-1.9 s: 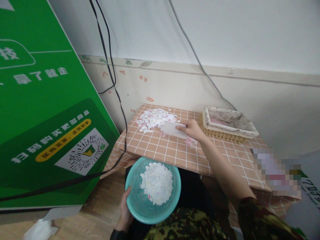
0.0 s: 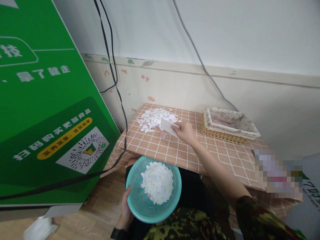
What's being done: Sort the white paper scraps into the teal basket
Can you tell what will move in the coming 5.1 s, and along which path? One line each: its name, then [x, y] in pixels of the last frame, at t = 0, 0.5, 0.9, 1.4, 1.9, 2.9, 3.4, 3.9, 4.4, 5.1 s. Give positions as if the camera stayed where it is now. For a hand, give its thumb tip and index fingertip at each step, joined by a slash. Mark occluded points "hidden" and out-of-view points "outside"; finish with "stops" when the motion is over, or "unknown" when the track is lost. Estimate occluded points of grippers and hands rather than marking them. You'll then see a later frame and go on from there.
white scraper card: [169, 127] [173, 128] [169, 135] [167, 139] [148, 143] [190, 138] [173, 131] [167, 128] stops
right hand: [174, 127]/[173, 130] [178, 127]/[176, 128] [175, 135]/[172, 133] [175, 140]/[169, 138] [152, 154]/[146, 147] [195, 138]/[193, 134] [178, 131]/[175, 129] [173, 126]/[170, 127] stops

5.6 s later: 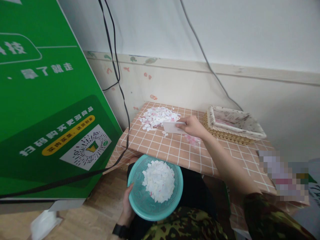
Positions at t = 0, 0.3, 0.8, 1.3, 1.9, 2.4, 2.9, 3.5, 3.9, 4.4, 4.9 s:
white scraper card: [173, 127] [171, 127] [168, 127] [176, 128] [183, 133] [175, 137] [173, 133] [176, 129] [176, 132] stops
right hand: [179, 125]/[176, 126] [177, 125]/[173, 126] [174, 125]/[171, 125] [183, 126]/[181, 126] [188, 131]/[189, 134] [181, 136]/[179, 136] [178, 131]/[176, 133] [181, 127]/[178, 127] [181, 129]/[178, 129] [180, 130]/[177, 131] [182, 132]/[181, 134]

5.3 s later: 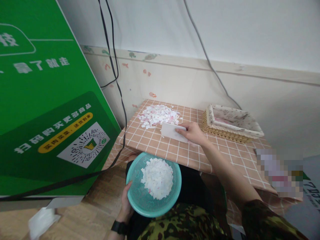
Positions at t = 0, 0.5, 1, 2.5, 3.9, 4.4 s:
white scraper card: [173, 132] [177, 130] [177, 135] [173, 141] [175, 135] [171, 135]
right hand: [177, 130]/[176, 132] [182, 126]/[181, 129] [182, 131]/[179, 131] [179, 141]/[176, 139] [177, 140]/[175, 139] [176, 142]/[173, 137]

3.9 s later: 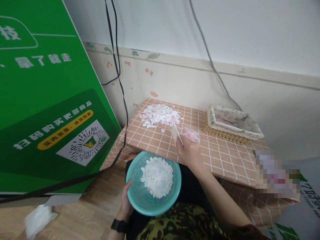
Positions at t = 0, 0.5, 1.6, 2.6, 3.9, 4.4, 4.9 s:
white scraper card: [177, 134] [172, 134] [169, 137] [167, 133] [168, 131] [168, 132] [195, 135]
right hand: [179, 140]/[177, 139] [177, 141]/[175, 136] [175, 136]/[172, 138] [173, 136]/[172, 139] [172, 136]/[171, 139] [174, 130]/[172, 133] [201, 134]/[199, 134]

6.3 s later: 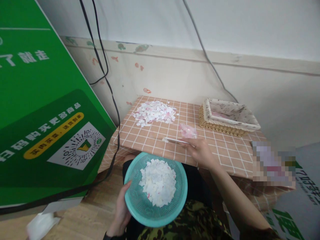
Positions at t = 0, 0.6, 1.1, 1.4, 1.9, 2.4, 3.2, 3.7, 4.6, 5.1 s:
teal plastic basket: [156, 189] [157, 186] [157, 186] [152, 186] stops
white scraper card: [177, 141] [173, 154] [161, 151] [138, 140] [157, 132] [178, 132] [187, 119] [178, 119] [187, 125] [163, 120]
small bunch of white paper scraps: [166, 140] [164, 154] hidden hidden hidden hidden hidden hidden hidden hidden
right hand: [184, 143]/[179, 141] [182, 158]/[175, 154] [168, 160]/[160, 153] [141, 151]/[136, 143] [159, 144]/[156, 135] [180, 140]/[177, 131] [194, 120]/[191, 120] [186, 117]/[183, 116] [191, 120]/[190, 121] [172, 121]/[168, 120]

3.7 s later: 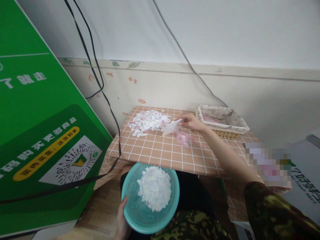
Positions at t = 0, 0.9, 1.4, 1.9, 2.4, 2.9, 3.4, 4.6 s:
white scraper card: [172, 127] [181, 132] [157, 129] [150, 130] [148, 131] [148, 131] [147, 131] [146, 133]
right hand: [179, 124]/[177, 123] [184, 127]/[184, 128] [166, 129]/[162, 129] [157, 130]/[153, 129] [154, 131]/[150, 131] stops

